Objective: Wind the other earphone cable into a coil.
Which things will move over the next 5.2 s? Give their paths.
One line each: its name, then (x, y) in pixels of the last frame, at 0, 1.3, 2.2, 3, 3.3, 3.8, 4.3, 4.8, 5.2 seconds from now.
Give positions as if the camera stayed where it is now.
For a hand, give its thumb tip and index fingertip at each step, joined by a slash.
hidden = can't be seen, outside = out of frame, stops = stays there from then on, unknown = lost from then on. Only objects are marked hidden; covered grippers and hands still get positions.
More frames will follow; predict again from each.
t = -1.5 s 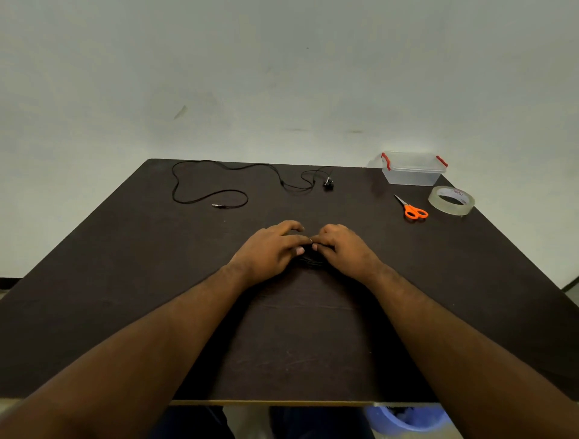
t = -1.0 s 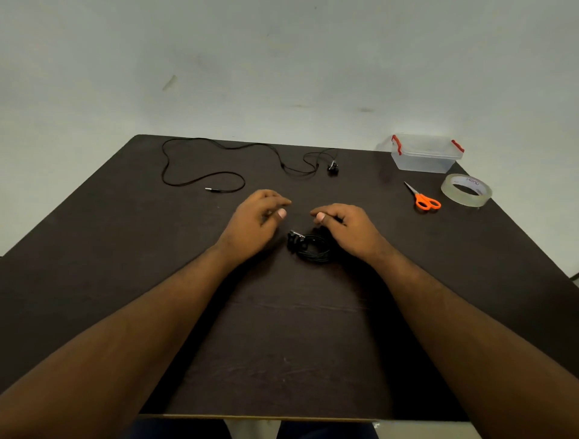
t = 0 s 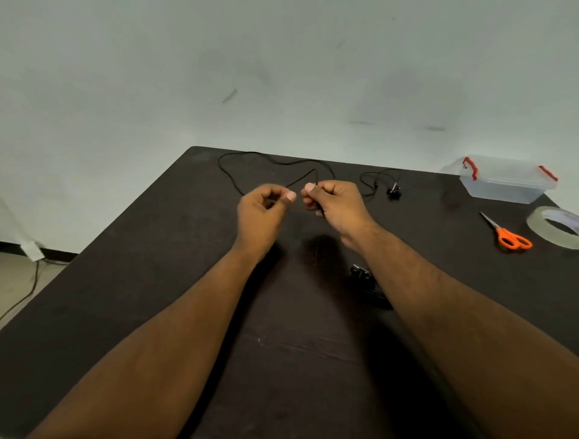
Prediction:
black wired earphones: (294, 164) (329, 233) (397, 235) (374, 222) (353, 243) (403, 247) (383, 176) (373, 247) (395, 255)
left hand: (290, 195)/(291, 194) (286, 221)/(277, 231) (377, 211)/(361, 223) (277, 202)/(266, 218) (325, 194)/(313, 210) (348, 166)/(331, 186) (281, 161)/(271, 178) (352, 171)/(339, 189) (351, 167)/(333, 186)
right hand: (307, 188)/(302, 198) (472, 251)/(474, 249) (377, 222)/(371, 217) (478, 223)/(473, 220) (391, 203)/(387, 171) (401, 169)/(396, 178) (470, 173)/(465, 180) (358, 189)/(360, 161) (394, 171)/(392, 181)

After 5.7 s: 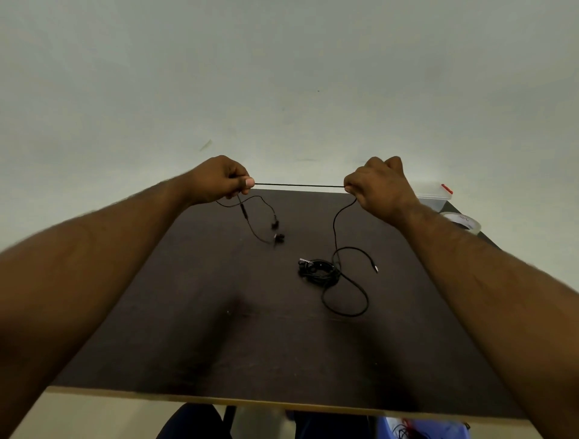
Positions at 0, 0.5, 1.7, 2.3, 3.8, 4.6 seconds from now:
black wired earphones: (335, 226) (312, 231) (321, 232) (349, 231) (337, 237) (290, 195)
left hand: (253, 180)/(246, 194) (278, 182)/(270, 194) (264, 181)/(260, 188) (231, 194)/(227, 200) (308, 198)/(306, 200) (216, 192)/(216, 195)
right hand: (353, 181)/(353, 188) (320, 196)/(331, 165) (335, 180)/(334, 175) (376, 179)/(377, 175) (307, 197)/(309, 198) (345, 196)/(347, 194)

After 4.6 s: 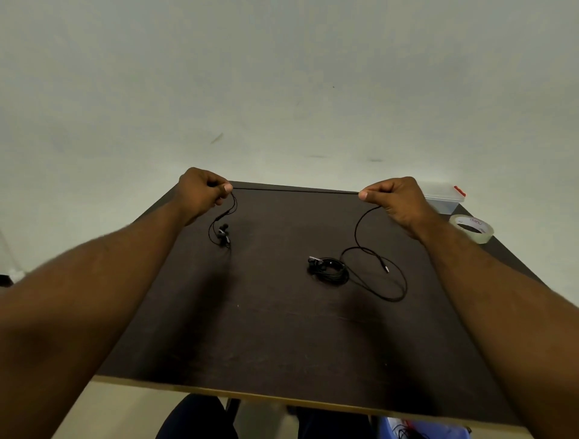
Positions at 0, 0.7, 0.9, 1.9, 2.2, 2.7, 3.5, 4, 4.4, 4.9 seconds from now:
black wired earphones: (303, 191) (314, 193) (296, 190) (313, 200) (272, 211) (282, 244) (275, 210) (236, 219) (241, 223) (284, 246)
left hand: (228, 186)/(229, 189) (304, 191)/(303, 196) (250, 187)/(248, 191) (310, 198)/(310, 200) (250, 179)/(249, 182) (280, 202)/(278, 184) (285, 166)/(284, 172) (225, 163)/(222, 168) (228, 172)/(226, 172) (306, 213)/(307, 218)
right hand: (359, 195)/(361, 192) (321, 194)/(320, 192) (350, 197)/(350, 192) (321, 202)/(320, 200) (353, 193)/(354, 192) (331, 201)/(330, 201) (337, 187)/(337, 187) (341, 211)/(343, 214) (338, 225)/(338, 228) (317, 232)/(314, 235)

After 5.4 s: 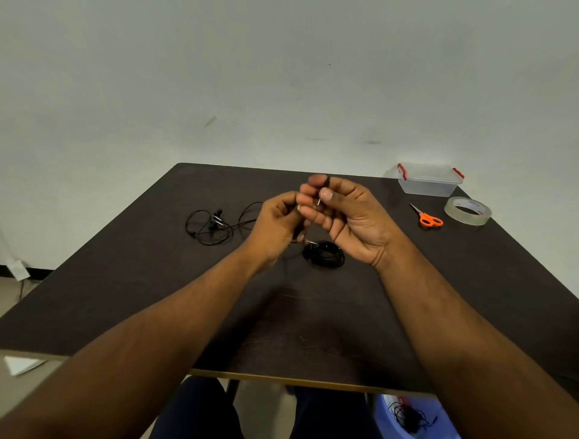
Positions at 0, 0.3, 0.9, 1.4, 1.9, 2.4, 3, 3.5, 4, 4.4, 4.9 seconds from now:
black wired earphones: (246, 224) (244, 224) (266, 252) (250, 218) (272, 247) (296, 230) (296, 225) (313, 216) (297, 243) (295, 251) (308, 201)
left hand: (312, 204)/(317, 212) (301, 223)/(302, 233) (298, 212)/(301, 215) (304, 238)/(306, 243) (298, 214)/(301, 216) (302, 227)/(311, 238) (297, 200)/(291, 207) (310, 230)/(317, 243) (297, 263)/(291, 265) (294, 215)/(294, 215) (305, 233)/(304, 246)
right hand: (319, 194)/(309, 183) (316, 206)/(309, 192) (292, 254)/(276, 238) (314, 219)/(305, 202) (298, 258)/(298, 263) (317, 196)/(310, 175) (296, 243)/(310, 260) (326, 188)/(307, 172) (303, 249)/(285, 248) (301, 252)/(279, 242) (310, 200)/(293, 181)

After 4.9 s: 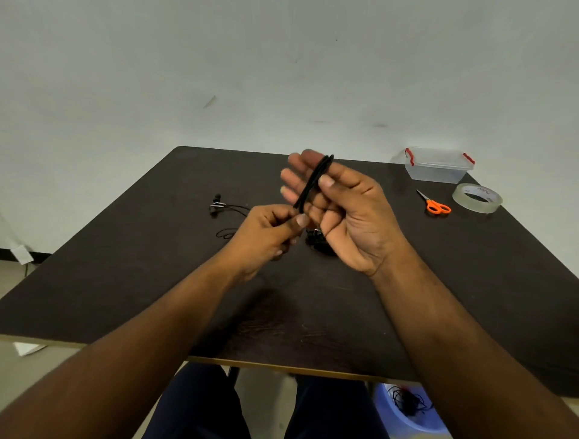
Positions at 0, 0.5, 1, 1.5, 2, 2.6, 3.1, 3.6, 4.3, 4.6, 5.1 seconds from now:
black wired earphones: (311, 185) (302, 213) (306, 209) (327, 171) (300, 244) (326, 180) (296, 231) (298, 224) (297, 232) (295, 243) (288, 245)
left hand: (308, 219)/(306, 232) (286, 216)/(288, 214) (301, 202)/(312, 205) (298, 207)/(299, 221) (285, 195)/(286, 189) (303, 238)/(313, 242) (282, 225)/(283, 222) (303, 201)/(307, 189) (293, 239)/(292, 202) (290, 234)/(300, 219) (285, 239)/(299, 224)
right hand: (314, 183)/(296, 162) (306, 222)/(293, 224) (311, 205)/(279, 190) (329, 181)/(315, 158) (306, 252)/(286, 250) (330, 179)/(313, 156) (302, 239)/(300, 253) (308, 208)/(302, 227) (291, 213)/(283, 230) (285, 226)/(277, 243) (296, 226)/(288, 241)

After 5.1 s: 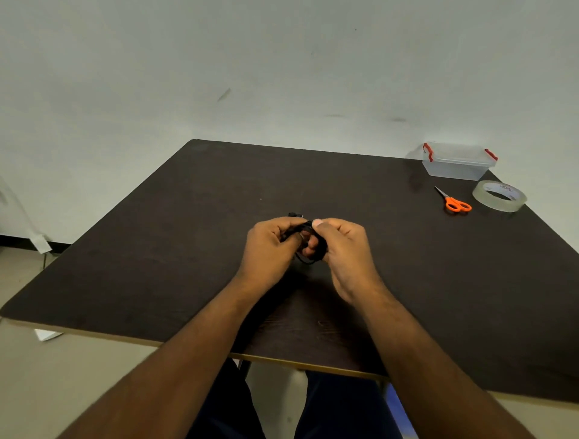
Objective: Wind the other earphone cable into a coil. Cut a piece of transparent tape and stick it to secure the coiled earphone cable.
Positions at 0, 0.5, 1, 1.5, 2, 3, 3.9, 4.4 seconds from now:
black wired earphones: (305, 241) (311, 229) (312, 234) (310, 234) (310, 233) (308, 261) (327, 244) (327, 244)
left hand: (302, 235)/(317, 220) (303, 222)/(317, 217) (300, 230)/(309, 217) (295, 226)/(308, 222) (301, 217)/(313, 228) (300, 244)/(301, 245) (349, 214)/(347, 198) (464, 219)/(458, 201)
right hand: (313, 222)/(306, 237) (315, 222)/(311, 216) (318, 218)/(315, 212) (319, 221)/(310, 219) (320, 222)/(311, 225) (313, 242)/(316, 245) (380, 214)/(386, 232) (513, 199)/(510, 192)

